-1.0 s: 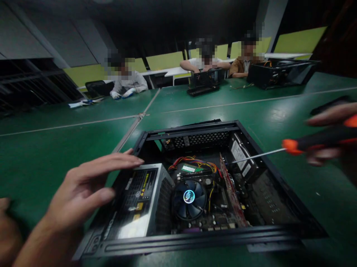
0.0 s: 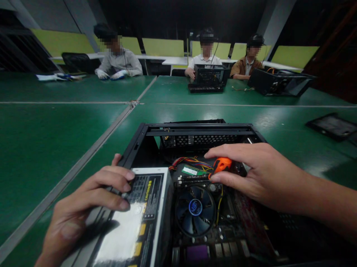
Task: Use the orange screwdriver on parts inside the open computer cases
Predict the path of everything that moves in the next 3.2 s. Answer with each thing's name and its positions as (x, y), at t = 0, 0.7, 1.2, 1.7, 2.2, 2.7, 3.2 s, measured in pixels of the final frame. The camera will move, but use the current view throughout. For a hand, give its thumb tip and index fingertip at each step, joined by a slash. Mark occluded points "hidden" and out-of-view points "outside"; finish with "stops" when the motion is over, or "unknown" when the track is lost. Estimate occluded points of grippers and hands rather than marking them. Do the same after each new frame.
orange and black screwdriver: (219, 167) (234, 214) (231, 213) (226, 227) (175, 237) (174, 255) (181, 176)
left hand: (82, 221)/(123, 210) (80, 227)/(126, 212) (79, 229)/(126, 213) (80, 232)/(126, 215) (84, 237)/(127, 218) stops
right hand: (216, 177)/(206, 161) (256, 226)/(225, 198) (256, 227)/(222, 201) (250, 235)/(216, 207) (208, 244)/(160, 226) outside/(163, 252) (194, 177)/(168, 164)

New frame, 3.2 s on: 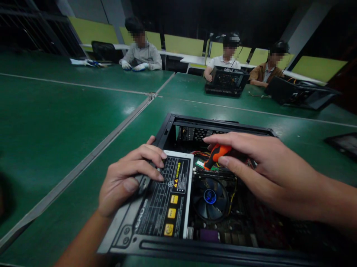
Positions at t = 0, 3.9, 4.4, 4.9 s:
orange and black screwdriver: (214, 156) (247, 161) (227, 178) (222, 175)
left hand: (143, 185)/(163, 185) (232, 179)/(228, 162) unknown
right hand: (226, 159)/(204, 145) (259, 159)/(245, 156) (225, 182)/(221, 176) (226, 184)/(223, 175)

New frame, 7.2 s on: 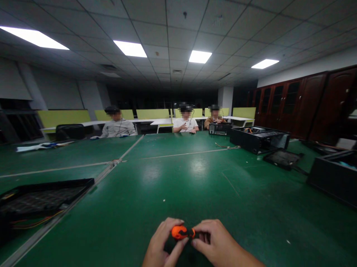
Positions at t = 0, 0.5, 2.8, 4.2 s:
orange and black screwdriver: (185, 233) (188, 239) (185, 231) (184, 236)
left hand: (184, 240)/(183, 227) (187, 246)/(188, 237) unknown
right hand: (196, 246)/(191, 244) (195, 244)/(189, 238) (203, 242)/(196, 239) (197, 243)/(192, 243)

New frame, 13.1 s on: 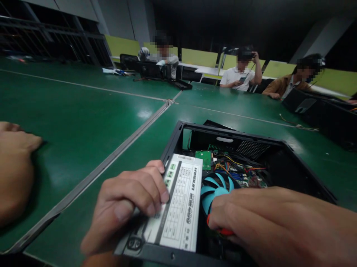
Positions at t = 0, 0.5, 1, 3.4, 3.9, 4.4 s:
orange and black screwdriver: (233, 224) (210, 228) (234, 145) (356, 250) outside outside
CPU cooler with teal fan blades: (218, 193) (218, 193) (218, 193) (215, 168) (234, 195) (261, 184)
left hand: (133, 212)/(152, 220) (131, 215)/(153, 224) (128, 217)/(149, 225) (250, 201)/(240, 186) (264, 184)/(249, 192) (305, 191)/(266, 164)

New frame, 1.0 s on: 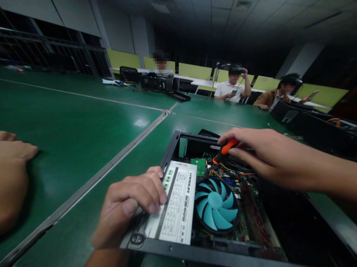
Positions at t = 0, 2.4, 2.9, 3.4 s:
orange and black screwdriver: (223, 152) (333, 245) outside outside
CPU cooler with teal fan blades: (215, 201) (210, 175) (228, 200) (252, 189)
left hand: (136, 212)/(152, 221) (242, 205)/(233, 191) (251, 187)/(239, 195) (282, 191)/(254, 170)
right hand: (234, 152)/(222, 147) (324, 215)/(289, 190) (324, 217)/(289, 197) (353, 248)/(294, 203)

